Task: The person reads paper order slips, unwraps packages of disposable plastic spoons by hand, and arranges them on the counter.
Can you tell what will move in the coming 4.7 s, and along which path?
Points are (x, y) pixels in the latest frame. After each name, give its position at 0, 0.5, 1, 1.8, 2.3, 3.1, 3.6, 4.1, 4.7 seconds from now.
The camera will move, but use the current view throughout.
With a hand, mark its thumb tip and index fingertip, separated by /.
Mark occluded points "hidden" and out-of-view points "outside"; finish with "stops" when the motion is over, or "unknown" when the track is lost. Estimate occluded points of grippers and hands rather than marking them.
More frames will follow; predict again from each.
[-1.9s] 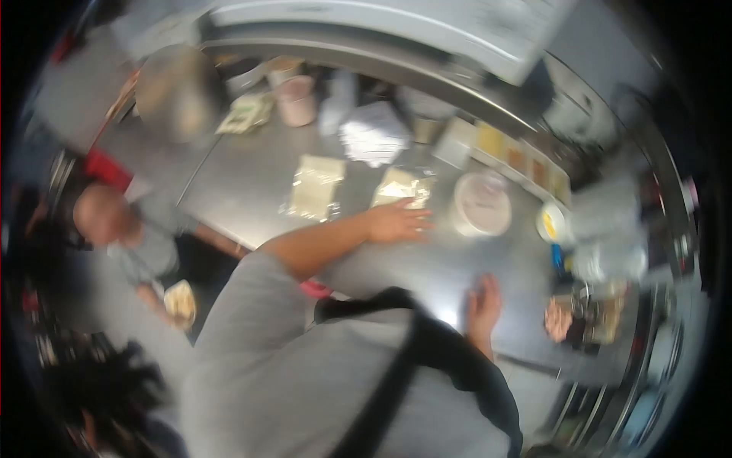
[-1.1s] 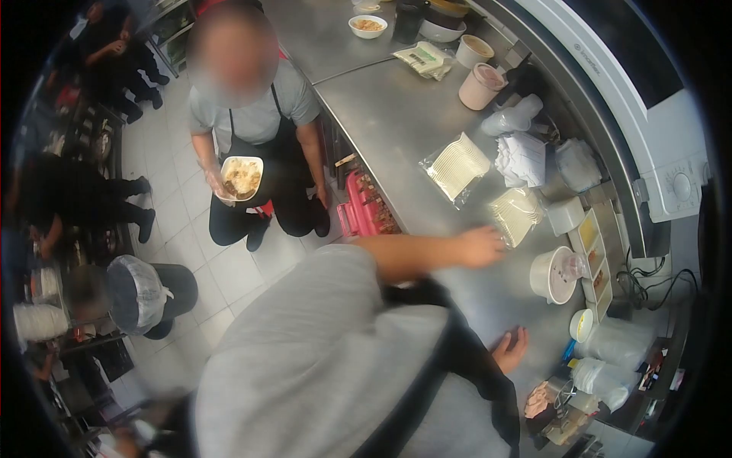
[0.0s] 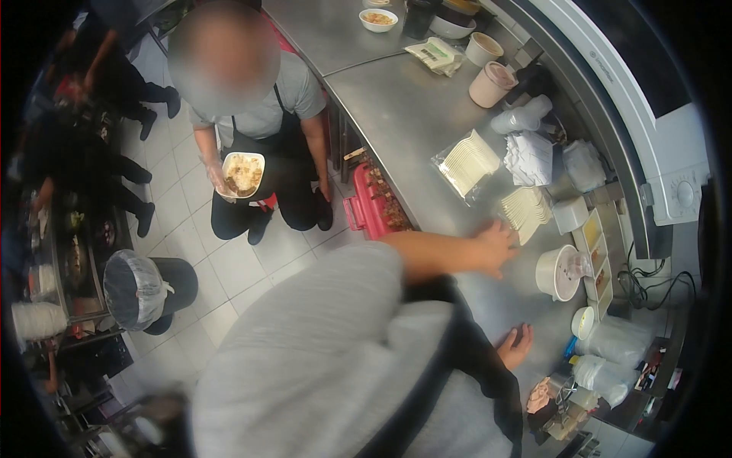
clear pack of cream plastic spoons: (468, 165) (477, 158) (460, 159) (510, 348) (520, 363) (517, 377) (522, 389) stops
left hand: (498, 277)/(517, 250) (479, 205)/(492, 169) (448, 186)/(452, 168) (499, 327)/(515, 327) (522, 314)/(527, 313) (529, 315)/(531, 310) (507, 327)/(521, 331) (511, 328)/(511, 321) (505, 326)/(514, 325)
right hand: (516, 332)/(525, 326) (516, 333)/(525, 328) (515, 334)/(525, 329) (509, 354)/(516, 346) (511, 358)/(532, 356) (491, 359)/(511, 355) (471, 373)/(491, 368) (467, 379)/(488, 370) (466, 377)/(489, 368)

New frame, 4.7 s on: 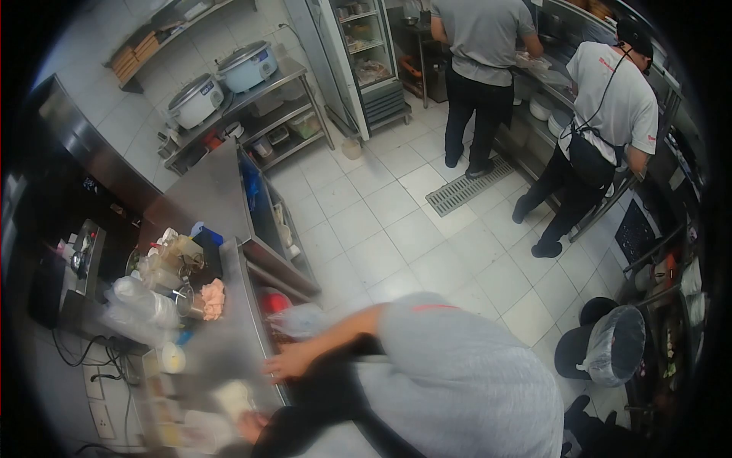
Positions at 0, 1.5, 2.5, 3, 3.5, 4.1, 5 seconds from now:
clear pack of cream plastic spoons: (236, 402) (236, 402) (236, 402) (236, 402) (236, 402) (236, 402) outside
left hand: (259, 415)/(250, 413) (241, 423)/(237, 426) (238, 427)/(238, 430) (235, 430)/(235, 430) (238, 429)/(240, 431) (238, 434)/(235, 435) (274, 449)/(266, 453)
right hand: (294, 378)/(271, 383) (289, 386)/(272, 386) (289, 381)/(273, 384) (287, 381)/(273, 384) (287, 381)/(272, 383) (288, 385)/(273, 385) (266, 438)/(249, 445)

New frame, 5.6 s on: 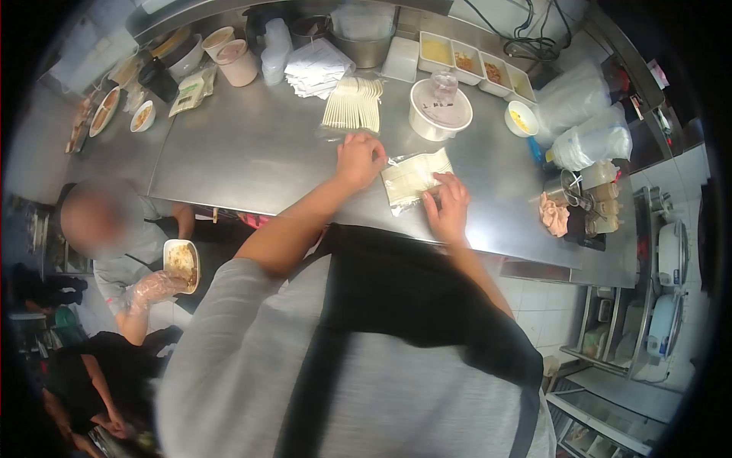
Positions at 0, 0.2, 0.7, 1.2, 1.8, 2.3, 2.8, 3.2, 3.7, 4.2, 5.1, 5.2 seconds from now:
clear pack of cream plastic spoons: (415, 179) (420, 181) (415, 177) (408, 178) (396, 186) (400, 187) (400, 190) (399, 189) (404, 190) (391, 199) (359, 191) (353, 186)
left hand: (380, 161)/(379, 156) (378, 163)/(377, 160) (380, 158)/(380, 156) (379, 157)/(381, 152) (387, 152)/(385, 149) (389, 158)/(391, 151) (391, 161)/(392, 152) (389, 159)/(390, 157) (394, 155)/(391, 148) (384, 167)/(378, 164) (355, 164)/(359, 155) (348, 161)/(352, 152)
right hand: (424, 199)/(430, 182) (431, 197)/(428, 175) (431, 200)/(417, 179) (402, 156)/(400, 150) (399, 155)/(398, 151) (403, 154)/(402, 156) (403, 158)/(403, 158) (403, 159)/(404, 161) (408, 156)/(407, 160) (391, 163)/(387, 166) (365, 160)/(365, 163) (358, 158)/(358, 161)

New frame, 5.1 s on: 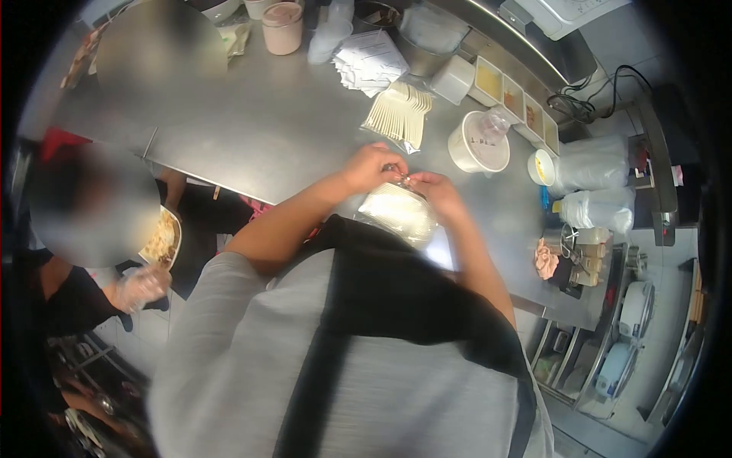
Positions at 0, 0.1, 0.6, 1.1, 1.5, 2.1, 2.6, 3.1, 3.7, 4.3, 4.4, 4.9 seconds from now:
clear pack of cream plastic spoons: (397, 212) (394, 208) (362, 206) (348, 191) (321, 176) (324, 176) (323, 165) (306, 156) (309, 141) (314, 130) (290, 121) (254, 94)
clear pack of fanned cream plastic cutlery: (398, 114) (398, 114) (398, 114) (398, 114) (398, 114) (398, 114) (398, 114) (398, 114) (398, 114) (379, 124) (360, 139) (306, 88)
left hand: (396, 182)/(403, 174) (390, 177)/(398, 170) (353, 170)/(356, 166) (321, 165)/(330, 165) (277, 157)/(278, 143) (282, 164)/(283, 162) (277, 185)/(284, 174) (272, 190)/(269, 186) (269, 190)/(283, 179) (307, 175)/(325, 157) (294, 158)/(307, 138) (264, 125)/(265, 105)
right hand: (408, 181)/(405, 182) (401, 176)/(399, 178) (363, 171)/(361, 173) (341, 162)/(340, 164) (329, 149)/(325, 137) (325, 177)/(311, 164) (315, 180)/(302, 172) (308, 161)/(287, 155) (344, 132)/(328, 117) (374, 158)/(367, 146) (361, 174)/(353, 162) (310, 116)/(298, 106)

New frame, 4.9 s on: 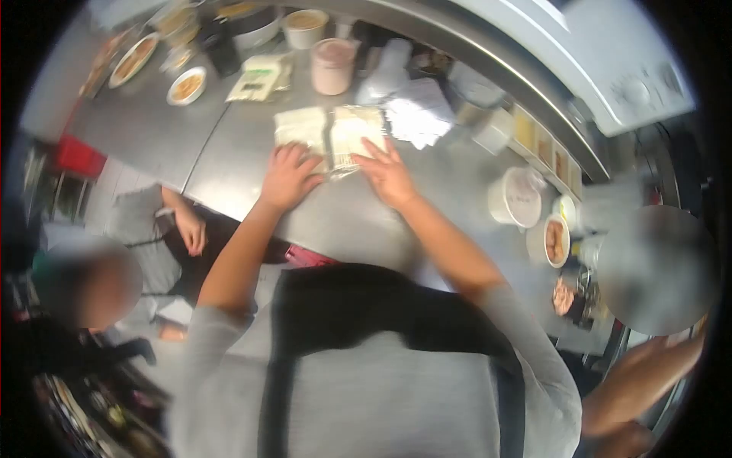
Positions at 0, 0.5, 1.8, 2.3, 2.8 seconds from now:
left hand: (319, 178)/(321, 157) (322, 176)/(325, 150) (419, 302)/(454, 268) (447, 251)/(438, 268) (406, 188)/(410, 171)
right hand: (364, 171)/(353, 160) (397, 245)/(405, 216) (433, 239)/(421, 228) (431, 235)/(408, 225) (435, 245)/(402, 231)

